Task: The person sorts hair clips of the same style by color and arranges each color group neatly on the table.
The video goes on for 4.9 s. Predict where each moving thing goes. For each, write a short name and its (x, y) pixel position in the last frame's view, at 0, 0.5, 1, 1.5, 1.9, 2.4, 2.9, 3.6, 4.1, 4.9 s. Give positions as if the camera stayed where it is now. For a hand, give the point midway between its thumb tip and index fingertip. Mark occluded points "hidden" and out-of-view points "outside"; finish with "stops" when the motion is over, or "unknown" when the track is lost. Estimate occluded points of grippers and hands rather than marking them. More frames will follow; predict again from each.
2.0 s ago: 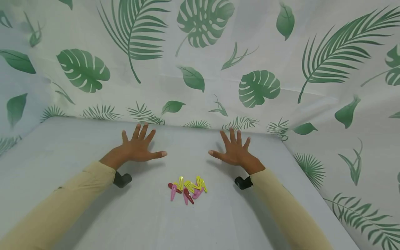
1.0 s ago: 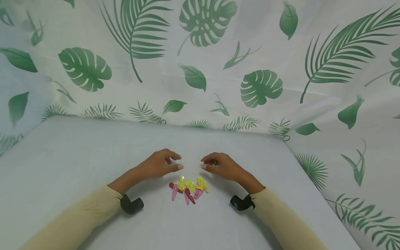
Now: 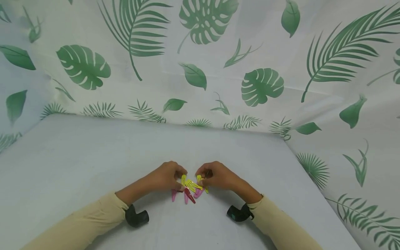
yellow snap hair clip: (183, 181) (183, 178) (182, 176) (180, 168) (181, 161) (178, 150) (179, 145) stops
yellow snap hair clip: (199, 180) (199, 178) (198, 177) (196, 169) (190, 162) (189, 152) (189, 146) (185, 143) stops
left hand: (193, 181) (192, 179) (192, 173) (190, 163) (189, 156) (186, 146) (186, 142) stops
right hand: (204, 180) (203, 177) (203, 174) (201, 165) (195, 158) (195, 148) (196, 141) (192, 140) (192, 138) (198, 138)

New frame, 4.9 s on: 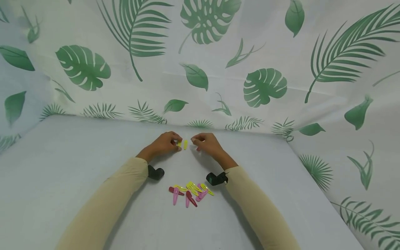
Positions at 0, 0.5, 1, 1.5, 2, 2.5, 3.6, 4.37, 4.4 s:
yellow snap hair clip: (191, 188) (191, 188) (191, 188) (191, 188) (191, 188) (194, 186) (197, 161) (193, 146) (193, 146)
right hand: (199, 139) (196, 159) (197, 174) (198, 184) (197, 187) (200, 184) (202, 156) (199, 143) (199, 142)

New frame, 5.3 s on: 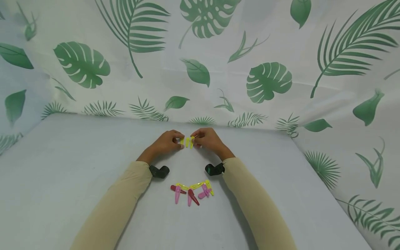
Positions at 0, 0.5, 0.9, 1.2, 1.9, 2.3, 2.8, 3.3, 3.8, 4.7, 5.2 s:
yellow snap hair clip: (196, 185) (196, 185) (196, 185) (196, 185) (196, 185) (196, 185) (196, 185) (196, 185) (196, 185) (196, 185) (198, 176)
right hand: (200, 139) (199, 139) (199, 140) (200, 139) (203, 140) (201, 148) (199, 161) (198, 172) (202, 179) (201, 186) (201, 175)

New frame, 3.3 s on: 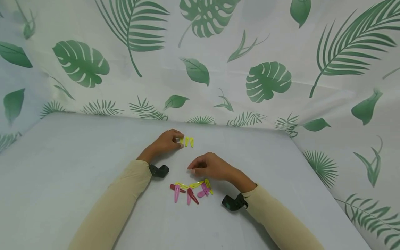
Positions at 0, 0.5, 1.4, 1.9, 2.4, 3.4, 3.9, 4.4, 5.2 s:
yellow snap hair clip: (196, 185) (196, 185) (196, 184) (197, 176) (201, 165) (202, 154) (203, 149) (201, 145) (197, 143)
right hand: (198, 171) (201, 178) (200, 185) (201, 174) (204, 162) (207, 149) (209, 144) (206, 140) (203, 139)

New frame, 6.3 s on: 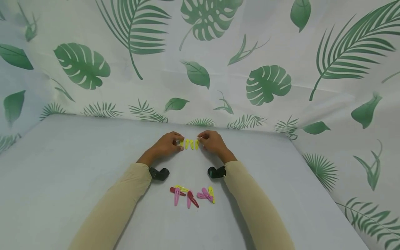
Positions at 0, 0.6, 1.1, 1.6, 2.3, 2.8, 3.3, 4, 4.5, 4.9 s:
yellow snap hair clip: (182, 188) (182, 188) (182, 188) (182, 188) (182, 188) (182, 186) (184, 182) (185, 176) (187, 170) (190, 165)
right hand: (205, 138) (205, 144) (200, 153) (193, 168) (187, 183) (188, 187) (188, 182) (187, 175) (191, 167) (194, 161)

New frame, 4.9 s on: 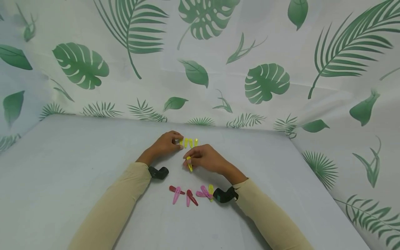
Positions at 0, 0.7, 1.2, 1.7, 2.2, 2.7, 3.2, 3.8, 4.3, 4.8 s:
yellow snap hair clip: (189, 164) (198, 150) (200, 146) stops
right hand: (193, 160) (202, 146) (204, 143) (207, 140) (207, 139) (207, 140) (207, 139) (207, 143) (207, 150) (210, 160)

